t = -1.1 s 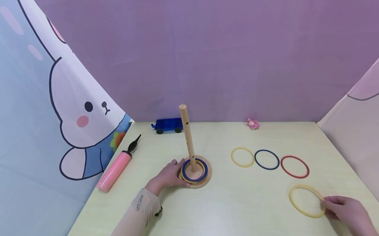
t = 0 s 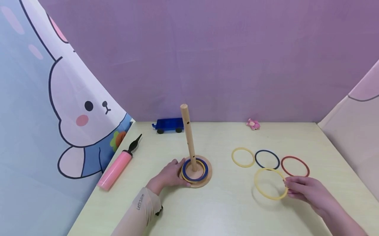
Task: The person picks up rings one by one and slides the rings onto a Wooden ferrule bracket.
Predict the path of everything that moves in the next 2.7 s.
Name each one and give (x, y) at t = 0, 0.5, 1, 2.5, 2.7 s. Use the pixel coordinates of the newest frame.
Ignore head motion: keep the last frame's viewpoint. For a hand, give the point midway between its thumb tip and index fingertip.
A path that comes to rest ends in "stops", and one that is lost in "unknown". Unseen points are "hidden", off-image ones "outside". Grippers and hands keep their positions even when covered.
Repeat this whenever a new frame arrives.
yellow plastic ring: (271, 184) (256, 176) (237, 170) (195, 141) hidden
right hand: (284, 183) (268, 173) (250, 165) (209, 136) unknown

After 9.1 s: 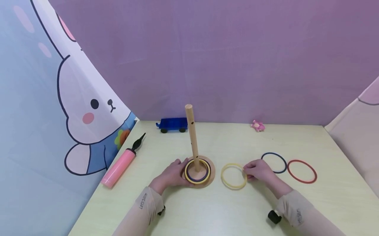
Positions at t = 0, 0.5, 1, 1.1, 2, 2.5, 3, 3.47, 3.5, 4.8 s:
yellow plastic ring: (234, 176) (226, 174) (221, 172) (219, 171) (196, 152) (193, 132) (192, 118) (197, 135) (197, 137) (199, 168)
right hand: (243, 172) (235, 169) (231, 168) (230, 167) (210, 148) (209, 130) (207, 117) (209, 135) (209, 136) (210, 165)

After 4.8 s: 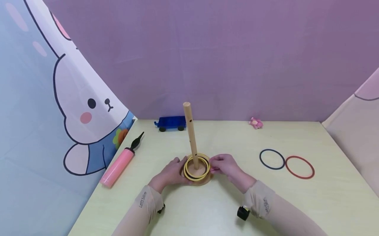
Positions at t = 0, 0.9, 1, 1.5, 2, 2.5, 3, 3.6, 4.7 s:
red plastic ring: (300, 167) (300, 167) (300, 167) (300, 167) (300, 167) (299, 168) (299, 168) (298, 176) (260, 169)
right hand: (209, 163) (243, 160) (248, 160) (275, 164) (299, 169) (308, 172) (311, 174) (309, 179) (271, 168)

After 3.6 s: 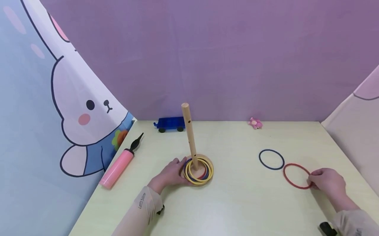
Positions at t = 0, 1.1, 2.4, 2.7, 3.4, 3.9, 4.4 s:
red plastic ring: (298, 176) (258, 169) (214, 158) (203, 152) (188, 128) (188, 118) (191, 126)
right hand: (309, 179) (270, 168) (227, 154) (216, 147) (204, 125) (203, 117) (204, 125)

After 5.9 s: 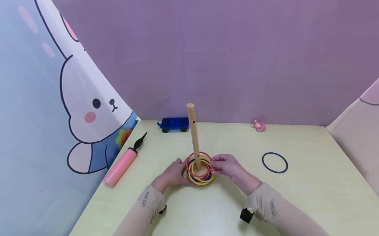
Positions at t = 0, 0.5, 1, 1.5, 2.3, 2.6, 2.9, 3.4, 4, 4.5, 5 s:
dark blue plastic ring: (275, 163) (275, 163) (275, 163) (275, 163) (275, 163) (275, 163) (275, 163) (272, 169) (262, 170) (252, 167) (243, 167)
right hand: (210, 163) (209, 166) (214, 164) (230, 162) (269, 163) (281, 166) (286, 168) (284, 171) (273, 169) (262, 164) (254, 163)

